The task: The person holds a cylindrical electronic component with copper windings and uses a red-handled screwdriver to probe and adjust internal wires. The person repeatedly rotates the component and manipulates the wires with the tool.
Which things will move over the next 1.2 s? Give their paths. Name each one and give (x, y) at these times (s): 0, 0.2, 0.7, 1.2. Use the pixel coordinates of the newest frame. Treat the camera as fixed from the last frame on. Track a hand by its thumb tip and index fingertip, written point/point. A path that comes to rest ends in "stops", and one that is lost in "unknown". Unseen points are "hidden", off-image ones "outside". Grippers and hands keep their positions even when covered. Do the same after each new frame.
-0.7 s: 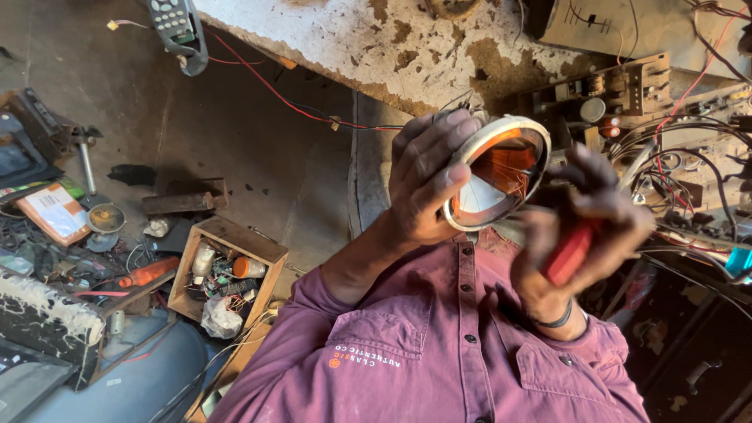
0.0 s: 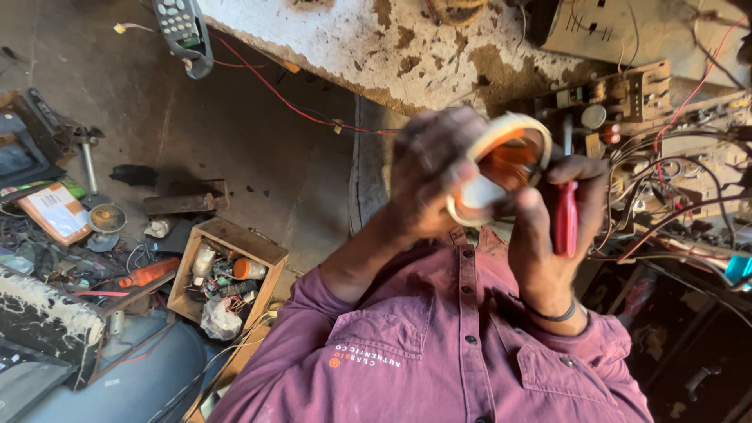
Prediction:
cylindrical component with copper windings: (496, 168) (412, 44) outside outside
red-handled screwdriver: (566, 200) (516, 211) (498, 46) (498, 46)
left hand: (503, 178)/(461, 145) (425, 60)/(377, 10) (408, 43)/outside (366, 251)/(353, 240)
right hand: (524, 194)/(551, 180) (487, 198)/(496, 163) (487, 101)/(446, 100) (393, 256)/(395, 241)

